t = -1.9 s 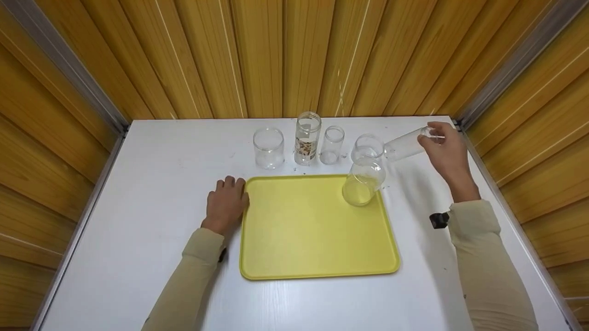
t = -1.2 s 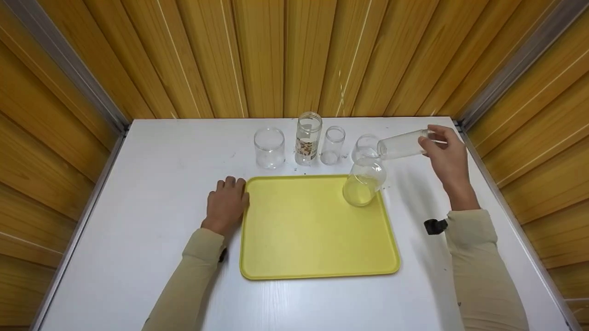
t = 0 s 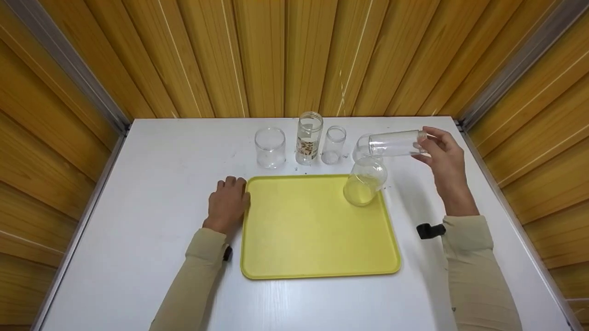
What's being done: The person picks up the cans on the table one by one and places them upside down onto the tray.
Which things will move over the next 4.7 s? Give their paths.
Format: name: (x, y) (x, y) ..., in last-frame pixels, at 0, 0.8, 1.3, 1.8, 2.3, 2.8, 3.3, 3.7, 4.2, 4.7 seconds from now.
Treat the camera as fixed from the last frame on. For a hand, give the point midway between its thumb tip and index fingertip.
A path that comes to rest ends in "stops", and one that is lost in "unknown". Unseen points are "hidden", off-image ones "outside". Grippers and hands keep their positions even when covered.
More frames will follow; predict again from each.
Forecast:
slim clear glass jar: (397, 143) (391, 145) (387, 146) (383, 150) (378, 151) (371, 152) (371, 153) (370, 153) (366, 155) (364, 157)
left hand: (250, 191) (251, 190) (251, 189) (252, 181) (267, 165) (293, 154) (319, 147) (329, 147) (342, 150) (351, 153)
right hand: (425, 135) (420, 137) (419, 140) (414, 145) (410, 145) (404, 146) (403, 147) (402, 149) (399, 150) (397, 151)

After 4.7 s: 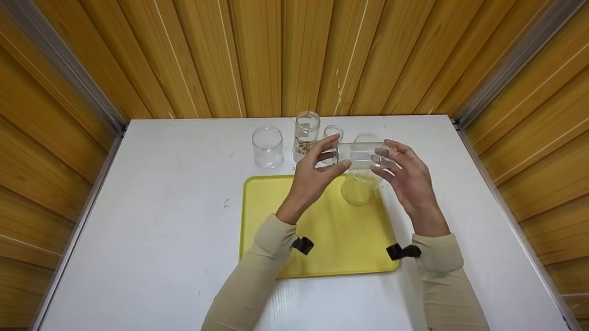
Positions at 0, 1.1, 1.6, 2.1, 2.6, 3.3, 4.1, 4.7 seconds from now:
slim clear glass jar: (361, 155) (358, 157) (346, 156) (333, 157) (318, 161) (297, 166) (288, 170) (281, 172)
left hand: (348, 151) (345, 154) (333, 152) (320, 154) (309, 158) (295, 160) (288, 163) (284, 165)
right hand: (394, 149) (391, 151) (406, 152) (403, 159) (401, 169) (394, 183) (387, 194) (385, 194)

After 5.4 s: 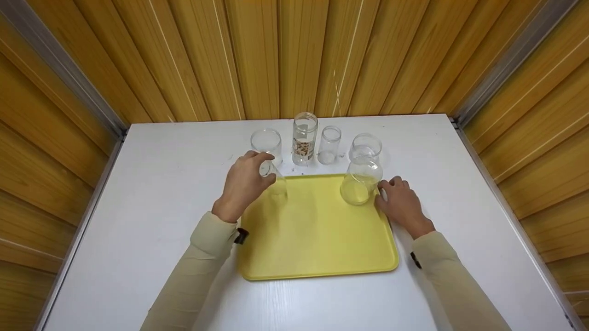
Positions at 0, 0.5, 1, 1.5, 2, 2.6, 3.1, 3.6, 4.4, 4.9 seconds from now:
left hand: (277, 169) (274, 174) (273, 176) (274, 179) (275, 179) (279, 176) (276, 158) (272, 151) (268, 144) (272, 141)

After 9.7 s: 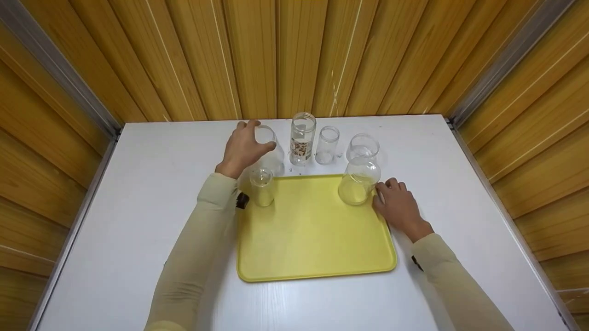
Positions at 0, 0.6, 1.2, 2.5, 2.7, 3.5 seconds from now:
wide clear glass jar: (267, 150) (268, 149) (272, 148) (278, 147) (280, 147) (286, 146)

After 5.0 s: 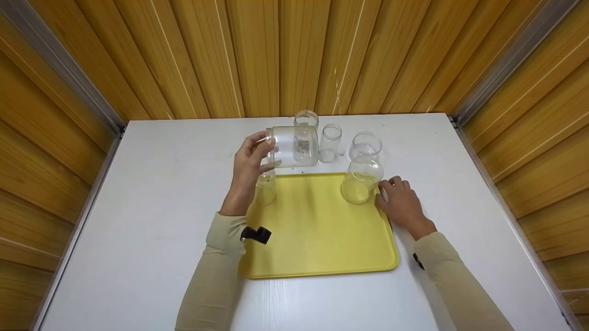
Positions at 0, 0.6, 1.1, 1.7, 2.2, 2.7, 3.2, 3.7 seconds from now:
wide clear glass jar: (292, 146) (290, 149) (293, 151) (297, 152) (298, 153) (300, 154) stops
left hand: (275, 140) (273, 142) (275, 144) (279, 145) (281, 145) stops
right hand: (383, 193) (395, 171) (395, 155) (388, 147) (372, 150) (357, 147) (345, 147) (337, 149)

